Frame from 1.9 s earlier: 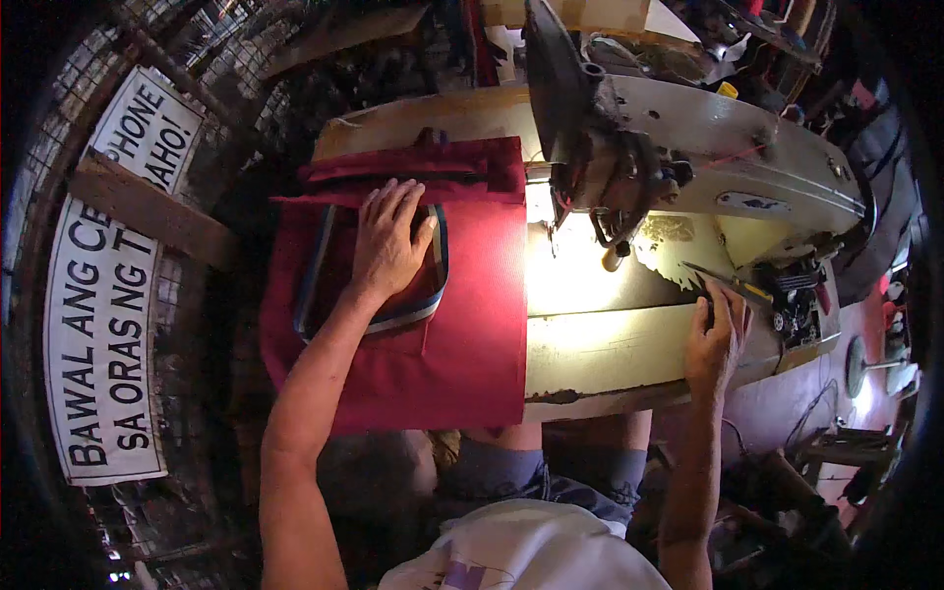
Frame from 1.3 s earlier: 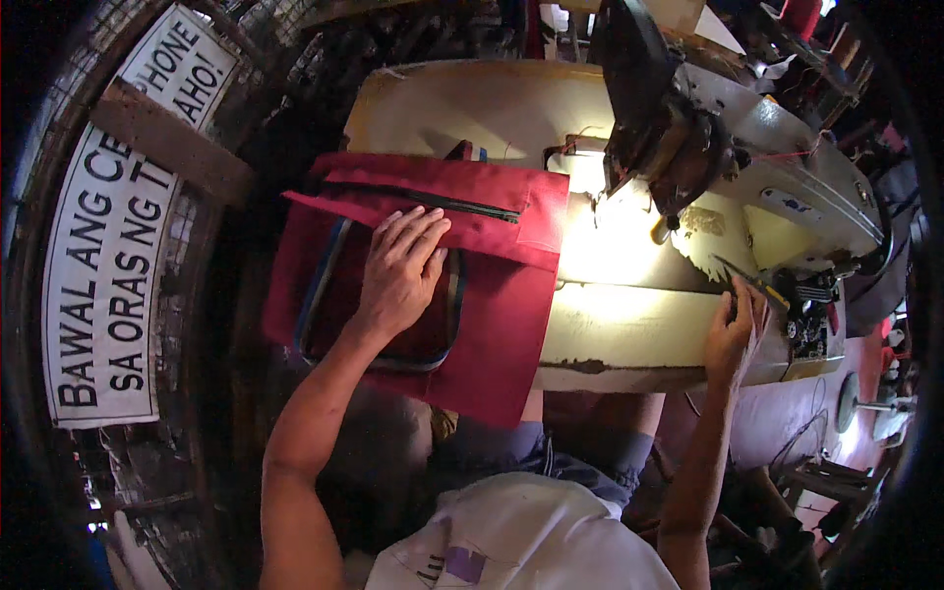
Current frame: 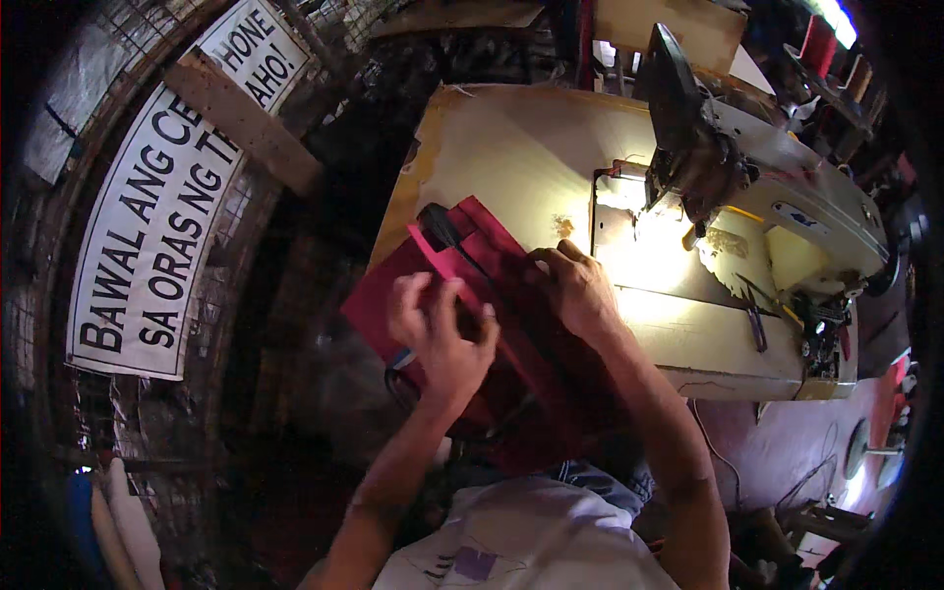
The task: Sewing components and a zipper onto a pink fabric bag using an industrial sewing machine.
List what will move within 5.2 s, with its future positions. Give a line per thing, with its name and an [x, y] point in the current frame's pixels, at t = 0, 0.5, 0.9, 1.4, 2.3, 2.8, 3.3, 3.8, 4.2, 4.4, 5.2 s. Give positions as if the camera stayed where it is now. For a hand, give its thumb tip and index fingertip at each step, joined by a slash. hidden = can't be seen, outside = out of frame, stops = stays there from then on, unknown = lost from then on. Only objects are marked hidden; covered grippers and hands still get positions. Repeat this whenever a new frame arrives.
pink fabric bag with zipper and striped handles: [479, 332] [380, 352] [395, 159] [502, 280] [525, 269] [532, 256] [509, 257] [506, 256] [503, 258] stops
left hand: [493, 313]/[473, 294] [316, 323]/[316, 310] [466, 173]/[452, 170] [549, 270]/[543, 276] [631, 290]/[624, 287] [636, 250]/[641, 258] [653, 253]/[647, 259] [656, 252]/[654, 255] [651, 249]/[647, 253] [653, 251]/[650, 249] [651, 264]/[646, 263]
right hand: [533, 275]/[534, 261] [395, 355]/[407, 326] [486, 290]/[504, 271] [584, 335]/[598, 306] [574, 348]/[585, 305] [763, 263]/[763, 259] [732, 256]/[730, 248] [690, 264]/[687, 254] [658, 261]/[656, 263] [656, 259]/[656, 259] [691, 261]/[690, 241]

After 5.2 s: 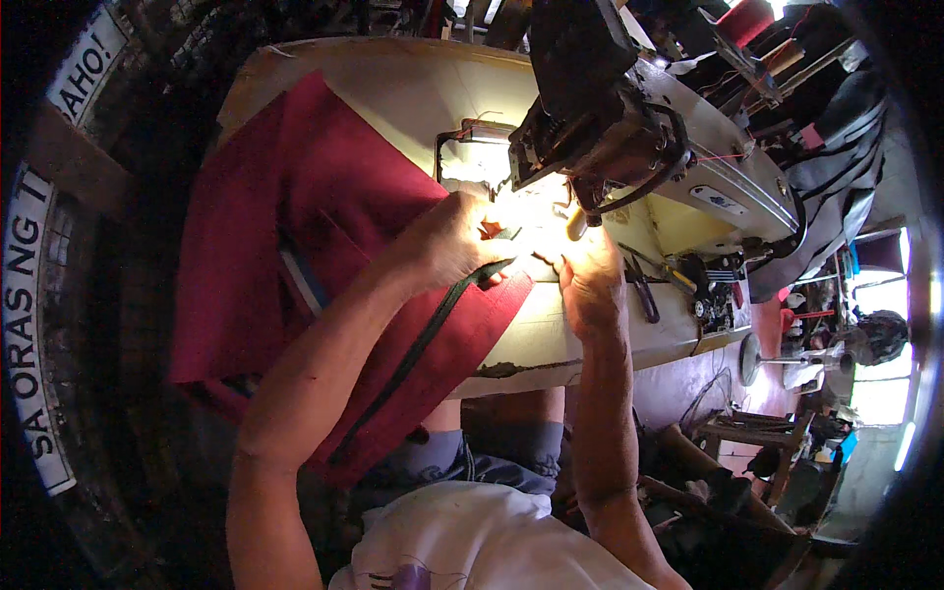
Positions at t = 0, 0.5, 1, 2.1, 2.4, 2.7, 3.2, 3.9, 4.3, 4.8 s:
pink fabric bag with zipper and striped handles: [332, 273] [327, 273] [326, 273] [340, 279] [340, 279] [343, 276] [336, 267] [336, 280] [372, 301] [361, 298]
metal zipper slider: hidden hidden hidden [527, 233] [525, 236] [523, 241] [507, 247] [472, 238] [452, 234] [456, 263]
left hand: [519, 248]/[512, 246] [528, 241]/[527, 241] [528, 239]/[522, 243] [524, 236]/[518, 253] [524, 234]/[521, 245] [519, 230]/[515, 240] [507, 226]/[515, 225] [479, 215]/[491, 210] [450, 217]/[452, 216] [460, 246]/[457, 240]
right hand: [567, 237]/[565, 213] [561, 236]/[564, 210] [564, 240]/[567, 233] [541, 241]/[543, 225] [537, 242]/[538, 229] [538, 243]/[537, 230] [521, 270]/[527, 258] [501, 237]/[484, 229] [470, 244]/[472, 244] [477, 258]/[469, 247]

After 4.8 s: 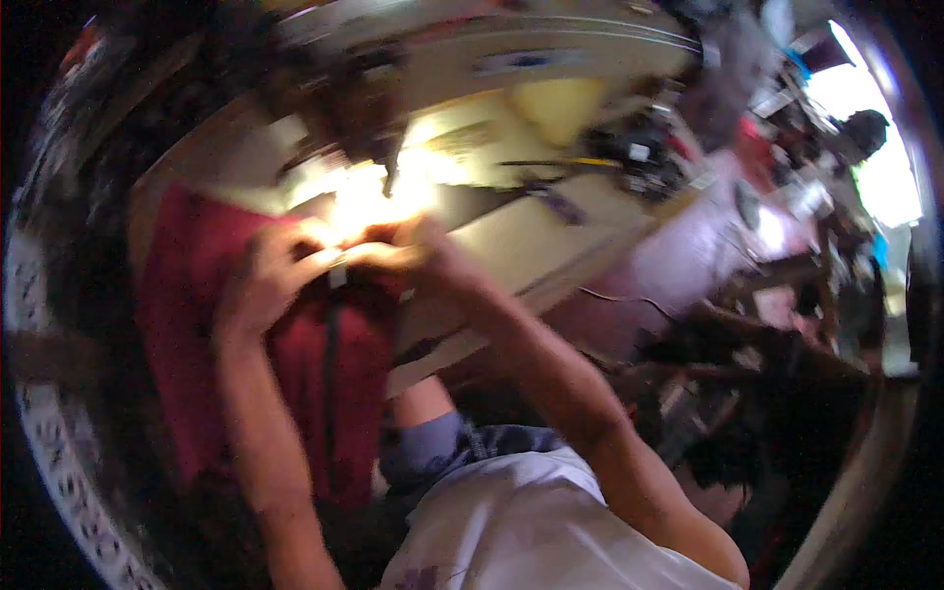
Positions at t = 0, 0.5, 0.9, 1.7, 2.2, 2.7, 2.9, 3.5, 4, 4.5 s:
pink fabric bag with zipper and striped handles: [273, 347] [247, 337] [244, 338] [242, 337] [240, 336] [242, 344] stops
metal zipper slider: [338, 274] [357, 251] [354, 246] [357, 239] [357, 238] [364, 229] hidden hidden hidden hidden
left hand: [329, 259]/[330, 253] [350, 234]/[359, 242] [347, 233]/[360, 229] [346, 228]/[362, 225] [351, 219]/[364, 223] [351, 217]/[363, 213] [351, 215]/[364, 208] [352, 215]/[361, 218] [350, 211]/[355, 203] [358, 226]/[356, 230]
right hand: [352, 259]/[347, 252] [370, 249]/[364, 229] [362, 235]/[357, 223] [366, 232]/[358, 229] [368, 226]/[361, 221] [365, 248]/[387, 221] [355, 261]/[375, 226] [378, 239]/[380, 218] [358, 266]/[354, 255] [364, 267]/[366, 256]

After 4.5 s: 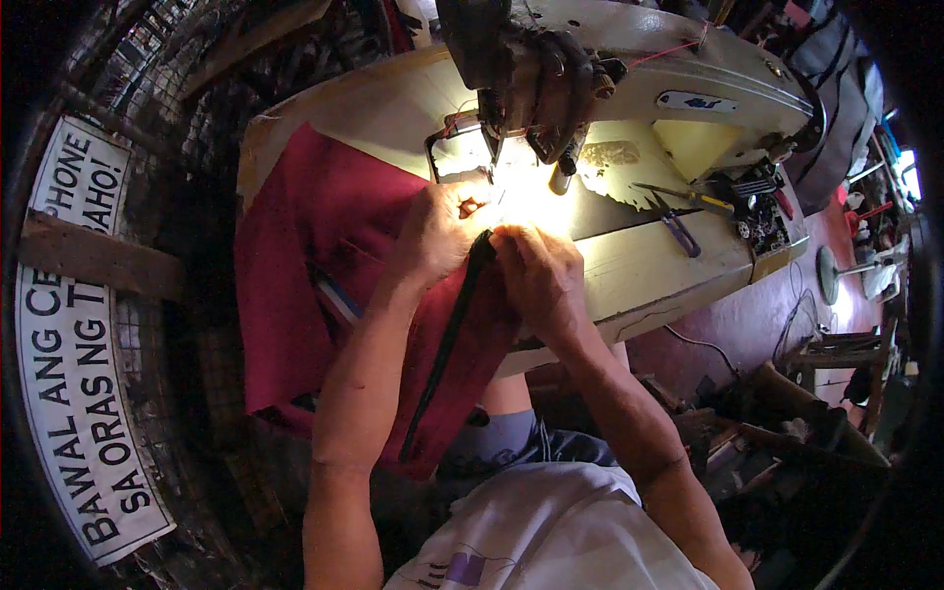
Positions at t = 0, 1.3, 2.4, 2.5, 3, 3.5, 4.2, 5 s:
pink fabric bag with zipper and striped handles: [354, 295] [318, 263] [337, 268] stops
small pink fabric tab: hidden hidden [693, 245] [603, 261] [509, 260] [509, 263] stops
left hand: [499, 210]/[494, 214] [492, 256]/[489, 262] [496, 250]/[505, 235] [494, 249]/[509, 233] [499, 222]/[500, 204] [507, 233]/[506, 218] [507, 233]/[504, 227] [509, 234]/[505, 227]
right hand: [498, 249]/[503, 239] [408, 319]/[422, 268] [708, 257]/[701, 249] [620, 259]/[614, 248] [528, 229]/[526, 199] [528, 234]/[520, 210] [526, 231]/[520, 223] [531, 232]/[521, 226]

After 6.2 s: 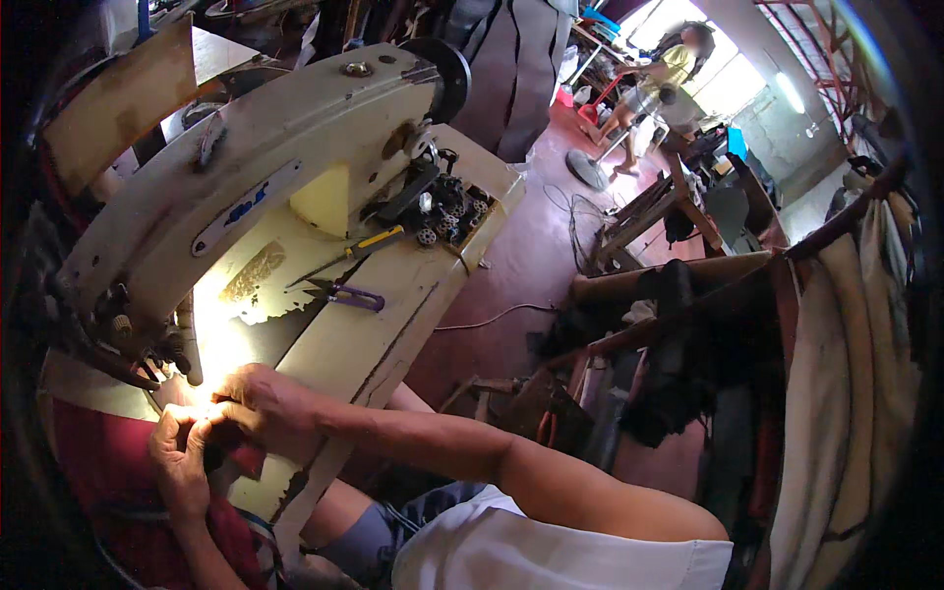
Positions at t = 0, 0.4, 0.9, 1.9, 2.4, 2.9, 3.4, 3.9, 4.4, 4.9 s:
pink fabric bag with zipper and striped handles: [133, 494] [134, 498] [149, 515] [157, 510] stops
small pink fabric tab: [240, 450] [238, 445] [211, 416] [285, 401] [287, 404] [290, 409] [287, 409] [287, 402] [289, 408] [260, 409]
left hand: [205, 418]/[204, 424] [205, 416]/[204, 422] [193, 413]/[194, 408] [294, 454]/[290, 435] [297, 456]/[291, 435] [298, 458]/[295, 437] [291, 449]/[287, 422] [292, 449]/[283, 426] [289, 447]/[283, 427] [241, 412]/[253, 406]
right hand: [219, 413]/[220, 405] [224, 424]/[218, 405] [225, 428]/[220, 408] [295, 386]/[277, 365] [303, 391]/[285, 374] [327, 414]/[290, 383] [329, 423]/[290, 387] [317, 378]/[289, 369] [346, 409]/[300, 390] [290, 417]/[275, 404]

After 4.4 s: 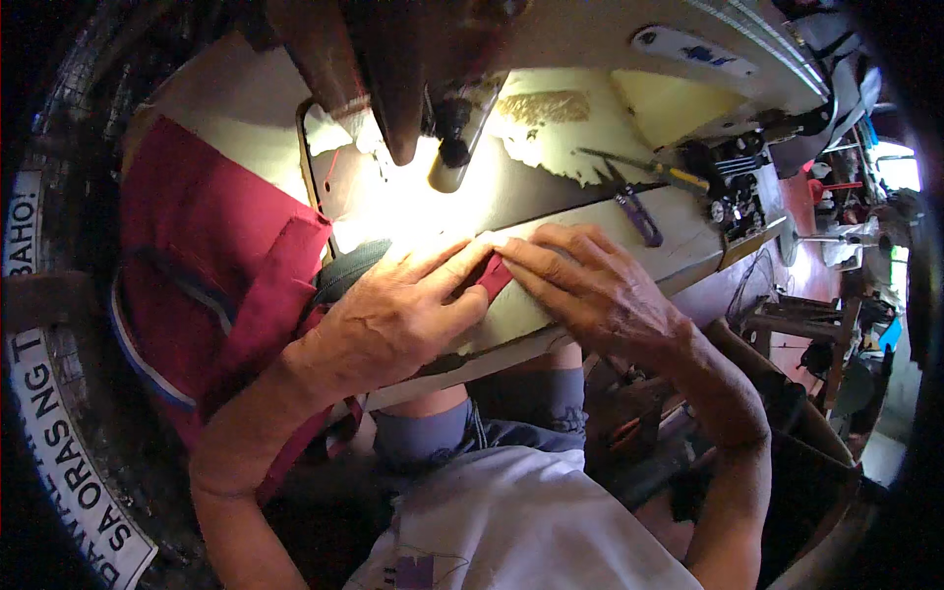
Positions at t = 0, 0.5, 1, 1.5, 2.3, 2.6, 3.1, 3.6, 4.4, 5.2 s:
pink fabric bag with zipper and striped handles: [221, 280] [221, 280] [221, 280] [221, 280] [221, 280] [212, 297] [205, 324] [184, 348] [184, 348] [209, 323]
small pink fabric tab: [494, 274] [467, 258] [472, 235] [474, 254] [421, 220] [400, 226] [409, 219] [427, 253] [429, 266] [436, 237]
left hand: [465, 318]/[474, 292] [441, 248]/[457, 247] [438, 236]/[443, 235] [443, 256]/[453, 246] [387, 233]/[388, 215] [365, 217]/[356, 206] [381, 226]/[371, 215] [393, 255]/[408, 241] [416, 267]/[430, 252] [418, 207]/[421, 203]
right hand: [550, 316]/[519, 264] [496, 289]/[493, 265] [516, 217]/[506, 211] [522, 229]/[509, 225] [467, 215]/[457, 204] [435, 218]/[427, 203] [446, 205]/[439, 197] [465, 234]/[458, 213] [441, 291]/[429, 250] [449, 263]/[445, 235]

